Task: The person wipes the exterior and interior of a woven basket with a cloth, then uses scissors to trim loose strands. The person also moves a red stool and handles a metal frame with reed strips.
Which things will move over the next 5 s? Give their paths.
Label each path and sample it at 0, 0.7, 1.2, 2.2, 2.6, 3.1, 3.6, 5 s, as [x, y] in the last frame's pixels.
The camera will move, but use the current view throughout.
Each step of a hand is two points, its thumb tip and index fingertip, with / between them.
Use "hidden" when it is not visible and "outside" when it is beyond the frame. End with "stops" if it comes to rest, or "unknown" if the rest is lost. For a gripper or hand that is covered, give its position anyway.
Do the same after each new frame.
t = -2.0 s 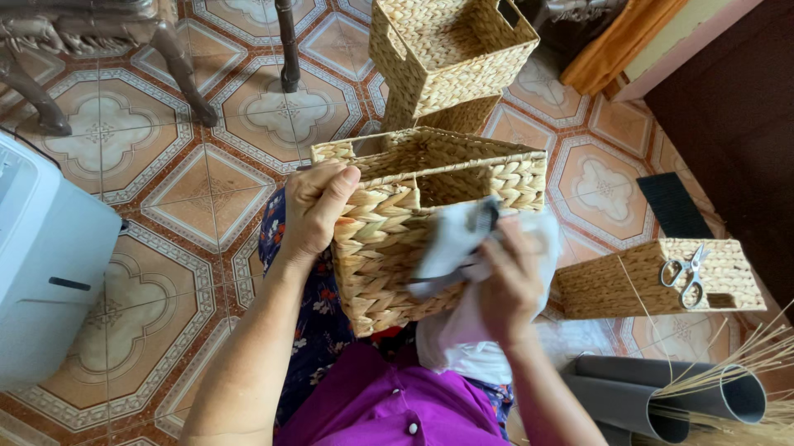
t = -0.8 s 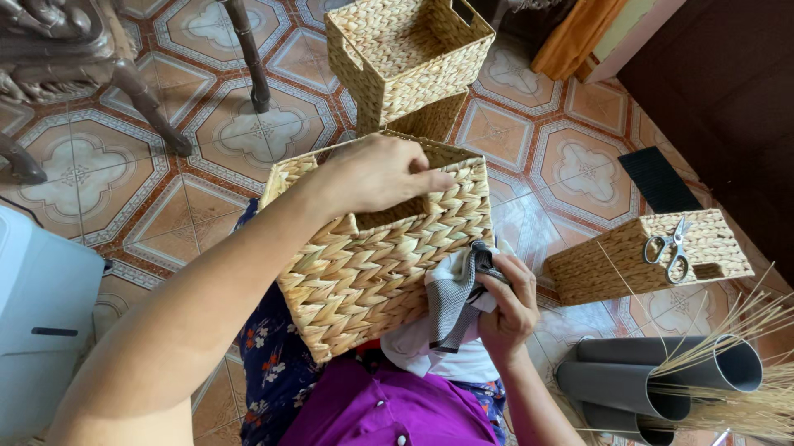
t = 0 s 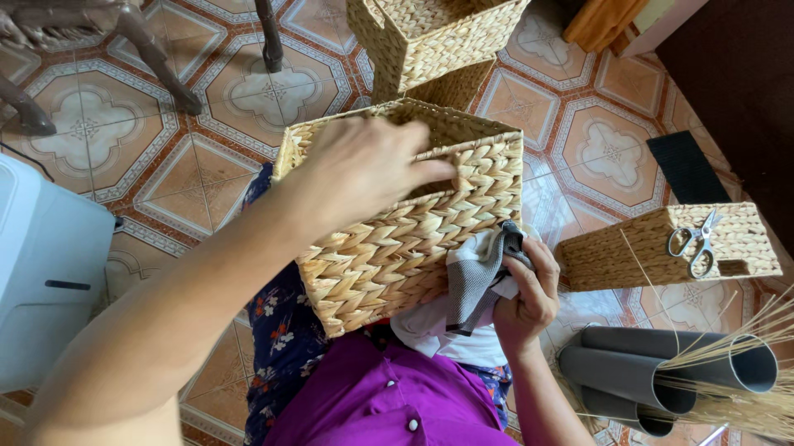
woven rectangular basket: [403, 221] [401, 208] [399, 223] [354, 208] [362, 204] [407, 193] [414, 192] [394, 204]
white cloth with grey trim: [469, 291] [405, 318] [453, 317] [464, 320] stops
black-handled scissors: [696, 243] [696, 243] [696, 243] [696, 243] [696, 243] [696, 243] [696, 243] [460, 259]
narrow woven basket: [666, 248] [666, 248] [666, 248] [666, 248] [681, 238] [609, 230] [586, 241] [586, 241]
left hand: [444, 167]/[397, 168] [399, 169]/[361, 177] [394, 161]/[372, 161] [273, 192]/[272, 189] [288, 199]/[289, 191] [371, 152]/[367, 146] [341, 155]/[338, 140] [374, 252]/[371, 246]
right hand: [508, 265]/[506, 254] [402, 312]/[384, 297] [516, 311]/[514, 276] [702, 269]/[694, 270] [689, 262]/[691, 261] [606, 272]/[608, 266] [591, 280]/[614, 277] [473, 283]/[461, 233]

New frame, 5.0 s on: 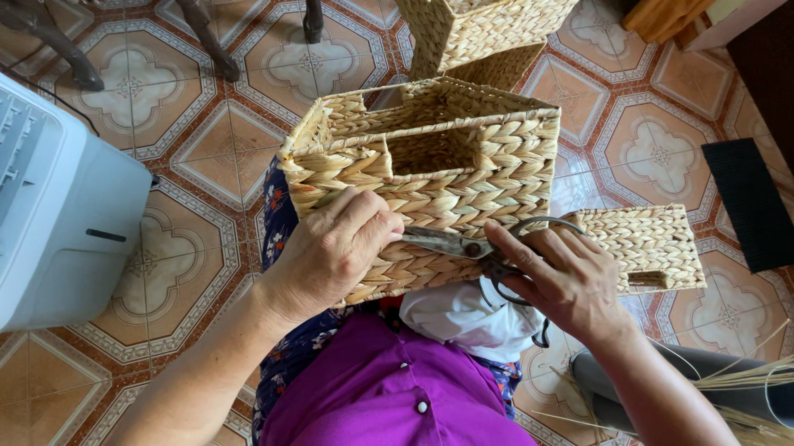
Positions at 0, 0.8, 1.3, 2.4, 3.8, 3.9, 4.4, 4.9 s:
woven rectangular basket: [422, 186] [422, 191] [423, 192] [420, 195] [421, 190] [417, 192] [425, 170] [387, 158]
white cloth with grey trim: [474, 316] [474, 316] [474, 316] [592, 311] [452, 272] [496, 276] [552, 274] [491, 292]
black-handled scissors: [484, 250] [656, 231] [635, 255] hidden [630, 262] stops
left hand: [396, 233]/[393, 227] [245, 154]/[216, 136] [296, 161]/[307, 136] [296, 142]/[303, 152] [299, 149]/[313, 159] [304, 157]/[318, 157] [378, 73]/[368, 89] [539, 47]/[506, 28]
right hand: [495, 277]/[490, 223] [636, 244]/[664, 229] [616, 264]/[641, 254] [636, 316]/[638, 299] [418, 272]/[409, 249] [474, 248]/[482, 233] [579, 239]/[575, 225] [517, 239]/[514, 222]

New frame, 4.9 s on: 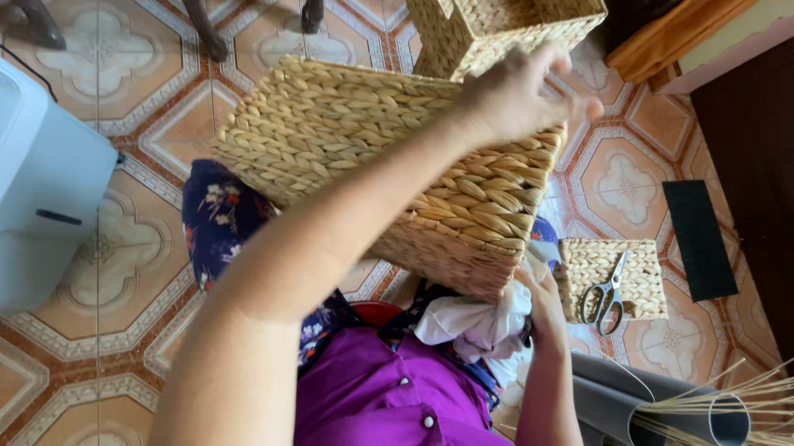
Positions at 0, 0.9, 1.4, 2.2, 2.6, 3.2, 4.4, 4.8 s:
woven rectangular basket: [397, 173] [420, 164] [414, 176] [418, 169] [408, 166] [412, 174] [408, 169] [413, 162]
white cloth with grey trim: [486, 316] [490, 307] [524, 286] [400, 175] [491, 177] [402, 159] [457, 212] [452, 219]
left hand: [581, 96]/[545, 70] [297, 78]/[287, 63] [308, 80]/[305, 81] [293, 80]/[311, 80] [293, 77]/[310, 82] [279, 81]/[294, 70] [292, 77]/[303, 72] [293, 76]/[304, 71]
right hand: [519, 268]/[515, 249] [526, 251]/[516, 249] [582, 260]/[571, 253] [346, 150]/[331, 121] [511, 147]/[511, 124] [362, 134]/[353, 106] [462, 193]/[463, 181] [423, 207]/[430, 201]

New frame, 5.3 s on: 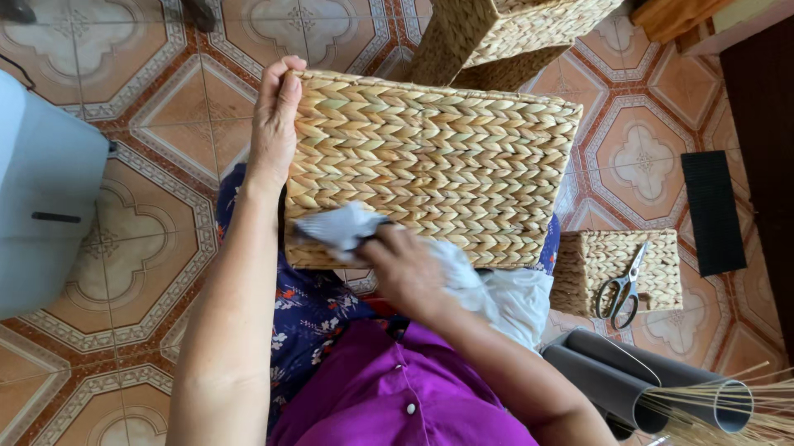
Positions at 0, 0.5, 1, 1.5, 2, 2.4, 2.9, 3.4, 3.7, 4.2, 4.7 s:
white cloth with grey trim: [434, 266] [473, 249] [467, 245] [527, 205] [399, 191] [461, 193] [503, 219] [517, 241] [503, 263] [529, 184] [426, 165]
left hand: [290, 77]/[306, 69] [289, 76]/[303, 67] [289, 80]/[303, 70] [281, 81]/[301, 69] [269, 75]/[290, 63] [279, 76]/[300, 65] [411, 182]/[400, 148] [468, 243]/[462, 228] [486, 251]/[481, 240] [296, 67]/[302, 50] [289, 72]/[309, 66]
right hand: [379, 267]/[368, 254] [440, 239]/[444, 227] [475, 201]/[482, 183] [547, 154]/[563, 142] [295, 122]/[302, 114] [491, 113]/[498, 104] [563, 181]/[565, 175] [576, 240]/[612, 205] [479, 283]/[500, 224] [542, 145]/[559, 107] [391, 175]/[375, 126]

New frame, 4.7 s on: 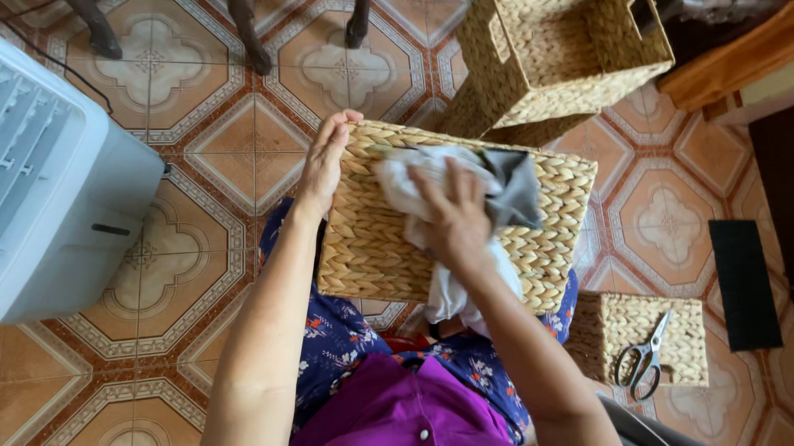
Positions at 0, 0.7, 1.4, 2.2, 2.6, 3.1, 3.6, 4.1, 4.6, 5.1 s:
white cloth with grey trim: [457, 211] [411, 240] [533, 279] [551, 287] [429, 255] [543, 241] [399, 187] [536, 237] [399, 193] [525, 247]
left hand: [342, 120]/[360, 115] [341, 121]/[355, 105] [341, 123]/[356, 106] [339, 124]/[352, 108] [338, 128]/[350, 108] [340, 127]/[351, 108] [342, 137]/[346, 112] [336, 124]/[351, 108] stops
right hand: [423, 216]/[414, 172] [355, 261]/[349, 216] [505, 299]/[506, 260] [517, 298]/[526, 266] [393, 277]/[388, 235] [516, 238]/[540, 199] [359, 197]/[353, 143] [553, 197]/[576, 153] [359, 203]/[346, 151] [539, 208]/[570, 165]

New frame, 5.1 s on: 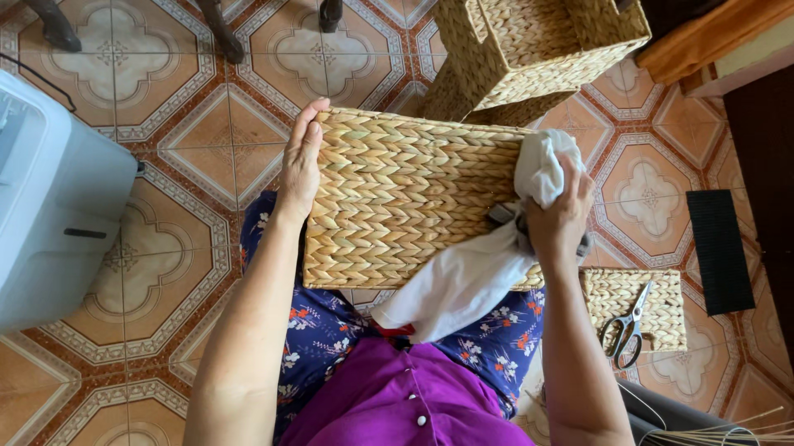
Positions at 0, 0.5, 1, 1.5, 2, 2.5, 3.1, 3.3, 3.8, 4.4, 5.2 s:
woven rectangular basket: [434, 202] [434, 200] [434, 208] [431, 210] [440, 194] [434, 198] [438, 220] [436, 181] [418, 185] [452, 200] [453, 189]
white cloth with grey trim: [509, 235] [369, 252] [535, 259] [553, 244] [531, 272] [522, 276] [539, 294] [539, 288] [682, 369] [566, 313] [494, 294]
left hand: [311, 121]/[325, 101] [309, 122]/[320, 101] [314, 126]/[316, 101] [304, 132]/[306, 103] [285, 121]/[290, 109] [308, 108]/[307, 139] [315, 163]/[320, 131] [301, 170]/[282, 125] [319, 173]/[303, 154] [325, 201]/[314, 173] [328, 195]/[316, 169]
right hand: [521, 196]/[548, 153] [347, 284]/[314, 250] [535, 273]/[565, 240] [570, 237]/[577, 212] [553, 284]/[565, 263] [561, 269]/[554, 264] [567, 278]/[561, 269] [578, 283]/[573, 271] [616, 323]/[617, 304] [563, 285]/[568, 254] [473, 245]/[475, 231]

